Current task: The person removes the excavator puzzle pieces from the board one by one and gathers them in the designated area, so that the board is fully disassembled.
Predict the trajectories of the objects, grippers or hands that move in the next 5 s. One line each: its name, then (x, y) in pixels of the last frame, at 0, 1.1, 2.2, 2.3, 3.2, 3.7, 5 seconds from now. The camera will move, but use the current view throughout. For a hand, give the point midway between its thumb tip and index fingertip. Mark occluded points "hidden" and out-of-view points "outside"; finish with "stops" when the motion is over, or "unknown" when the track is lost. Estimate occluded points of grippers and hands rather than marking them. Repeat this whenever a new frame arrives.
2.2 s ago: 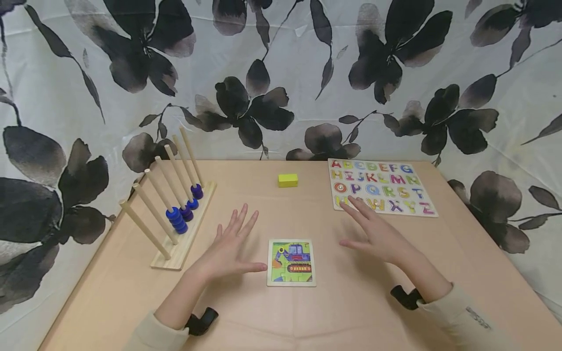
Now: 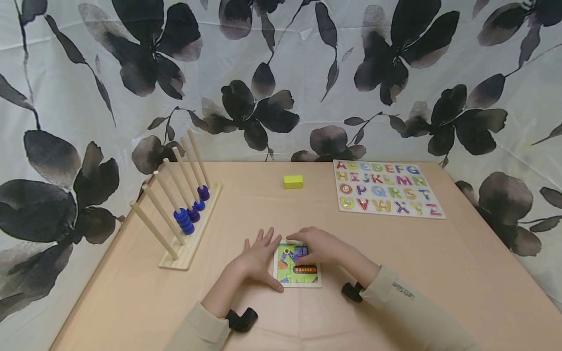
green puzzle piece with excavator arm: (284, 251) (284, 251) (281, 240) (281, 240) (282, 238) (298, 235) (338, 232)
right hand: (288, 252) (279, 242) (280, 244) (280, 243) (282, 241) (297, 238) (337, 234)

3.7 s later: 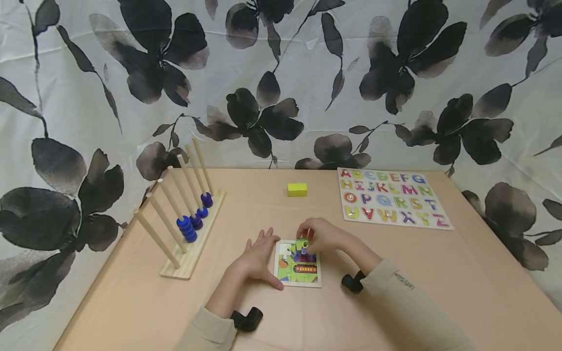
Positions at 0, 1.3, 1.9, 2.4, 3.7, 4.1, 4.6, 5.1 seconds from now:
green puzzle piece with excavator arm: (302, 245) (343, 242) (342, 241) hidden (344, 240) stops
right hand: (300, 247) (342, 243) (340, 243) (322, 241) (291, 254) stops

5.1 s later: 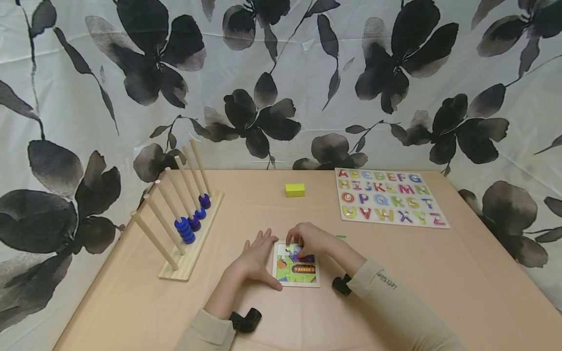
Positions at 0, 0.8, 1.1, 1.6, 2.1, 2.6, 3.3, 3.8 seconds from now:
green and blue puzzle piece with cab window: (295, 249) (296, 248) (298, 246) (310, 243) (328, 243) (348, 241) (361, 241) (361, 241)
right hand: (290, 253) (291, 251) (295, 248) (308, 245) (325, 246) (346, 242) (360, 243) (359, 245)

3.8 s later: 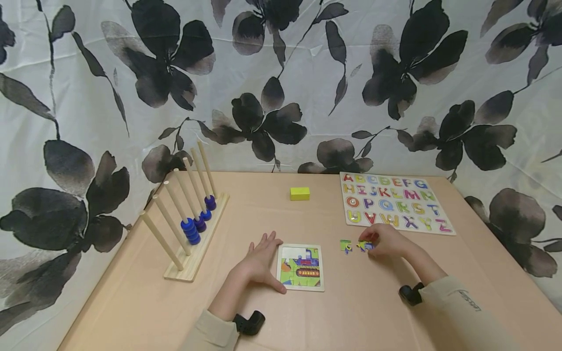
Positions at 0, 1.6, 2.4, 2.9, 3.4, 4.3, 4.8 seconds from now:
right hand: (364, 249) (319, 255) (310, 257) stops

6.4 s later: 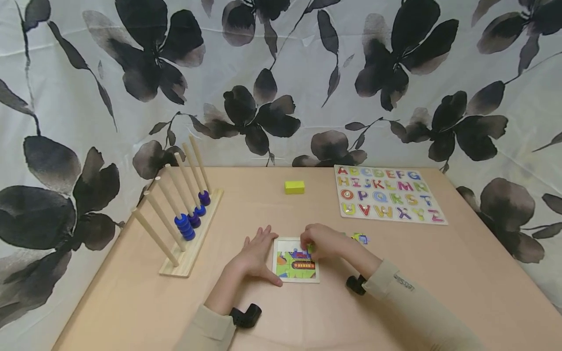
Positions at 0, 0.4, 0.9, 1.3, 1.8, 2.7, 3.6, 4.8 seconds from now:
green and purple corner puzzle piece: (310, 248) (311, 248) (326, 243) (352, 240) (378, 239) stops
right hand: (305, 256) (307, 253) (326, 246) (352, 242) (378, 241) (382, 240) (374, 235) (305, 249)

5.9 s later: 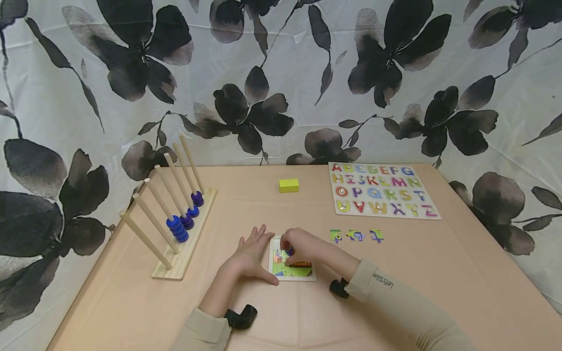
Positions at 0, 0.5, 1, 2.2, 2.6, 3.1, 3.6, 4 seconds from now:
green puzzle piece with orange bucket: (279, 257) (280, 257) (281, 256) (285, 254) (302, 254) (331, 257) (337, 255) (339, 254)
right hand: (281, 260) (280, 260) (280, 260) (283, 256) (301, 256) (331, 260) (338, 260) (338, 258)

